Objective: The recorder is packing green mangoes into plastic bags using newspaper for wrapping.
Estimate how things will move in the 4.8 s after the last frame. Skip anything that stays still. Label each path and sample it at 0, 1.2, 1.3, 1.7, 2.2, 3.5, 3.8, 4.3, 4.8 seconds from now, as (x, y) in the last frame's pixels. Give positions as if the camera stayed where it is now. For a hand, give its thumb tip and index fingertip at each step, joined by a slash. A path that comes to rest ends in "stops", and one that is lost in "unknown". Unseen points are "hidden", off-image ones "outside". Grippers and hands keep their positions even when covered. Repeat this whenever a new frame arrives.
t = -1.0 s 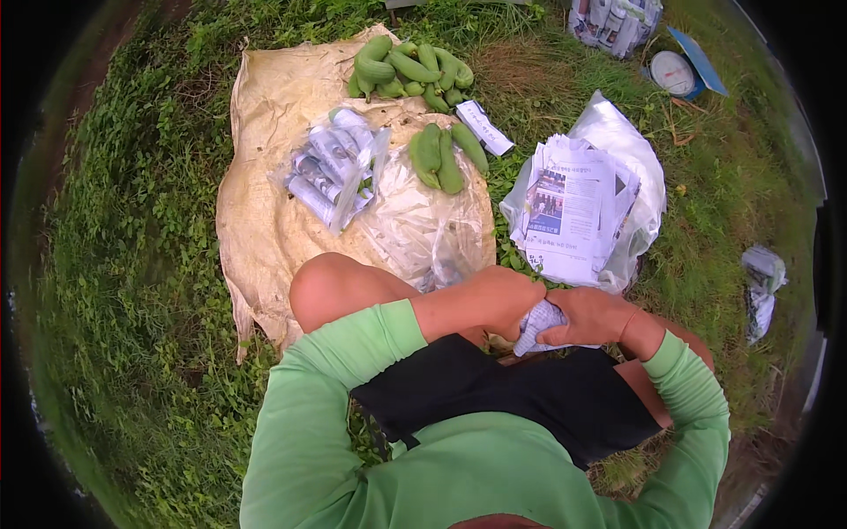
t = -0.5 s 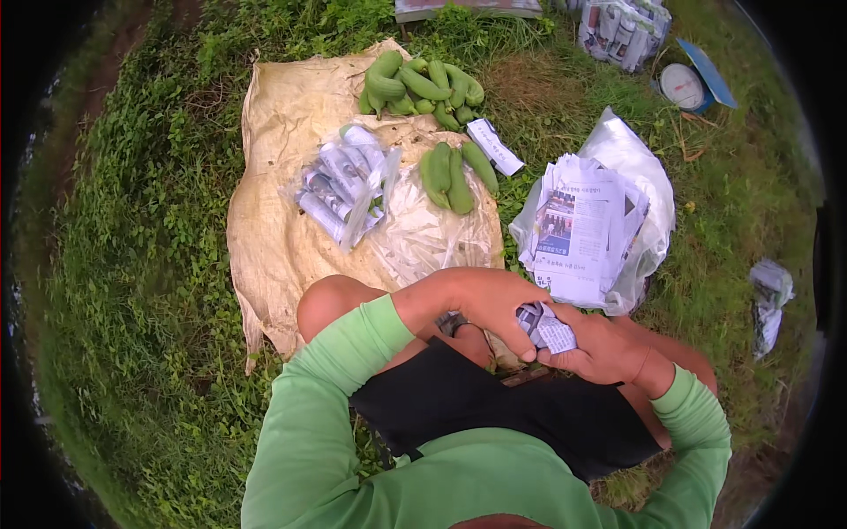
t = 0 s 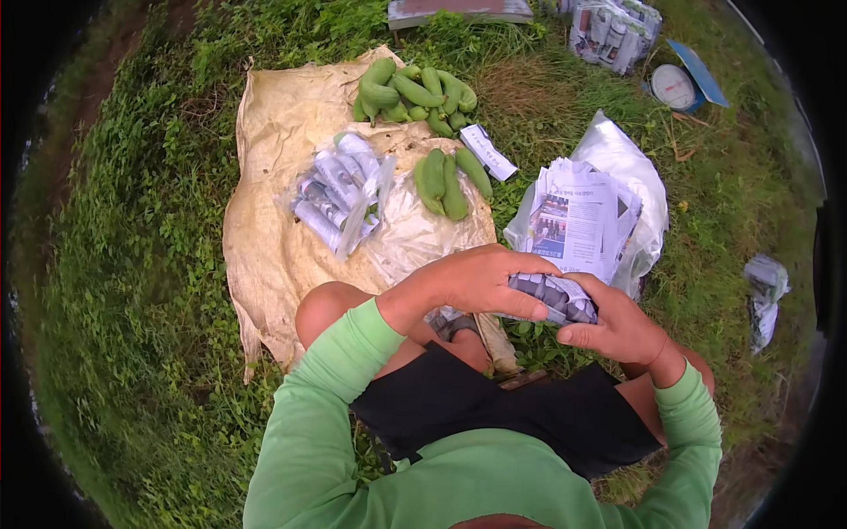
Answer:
newspaper-wrapped green fruit: (553, 298) (468, 235) (445, 237) (374, 237) hidden hidden hidden hidden hidden
long green fruit: (474, 172) (474, 172) (474, 172) (474, 172) (474, 172) (487, 165) (506, 179) (512, 175) (488, 179)
left hand: (537, 318)/(554, 275) (384, 214)/(354, 177) (378, 212)/(362, 188) (347, 230)/(355, 225) (354, 232)/(359, 231) (424, 188)/(415, 166) (448, 206)/(444, 180) (469, 213)/(458, 192) (480, 169)/(499, 178)
right hand: (567, 323)/(557, 279) (488, 268)/(498, 269) (467, 269)/(476, 274) (366, 249)/(379, 246) (338, 245)/(331, 226) (503, 186)/(483, 192) (518, 206)/(497, 201) (502, 215)/(510, 201) (528, 220)/(523, 214)

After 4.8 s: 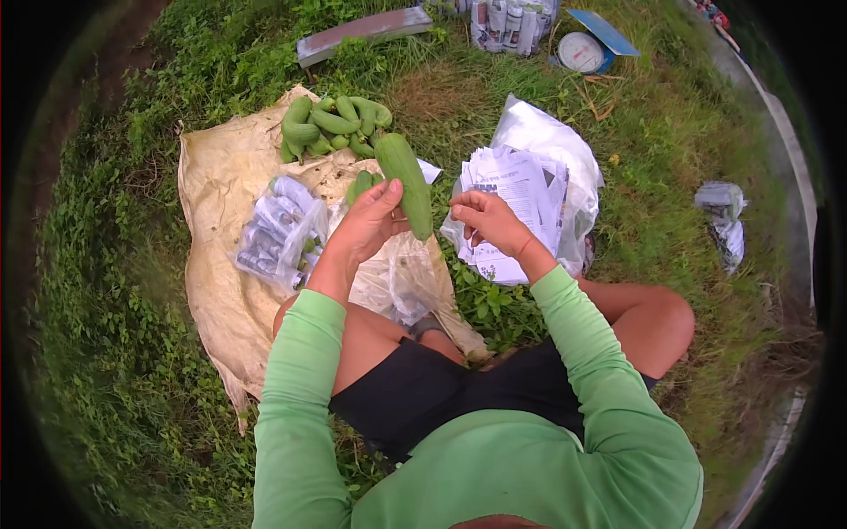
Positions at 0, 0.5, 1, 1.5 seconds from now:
long green fruit: (405, 184) (406, 191) (390, 194) (393, 199)
left hand: (395, 176)/(417, 181) (398, 183)/(415, 181) (405, 191)/(396, 187) (402, 199)/(396, 195)
right hand: (456, 212)/(452, 209) (520, 268)/(520, 261) (508, 270)/(514, 258) (505, 272)/(508, 261)

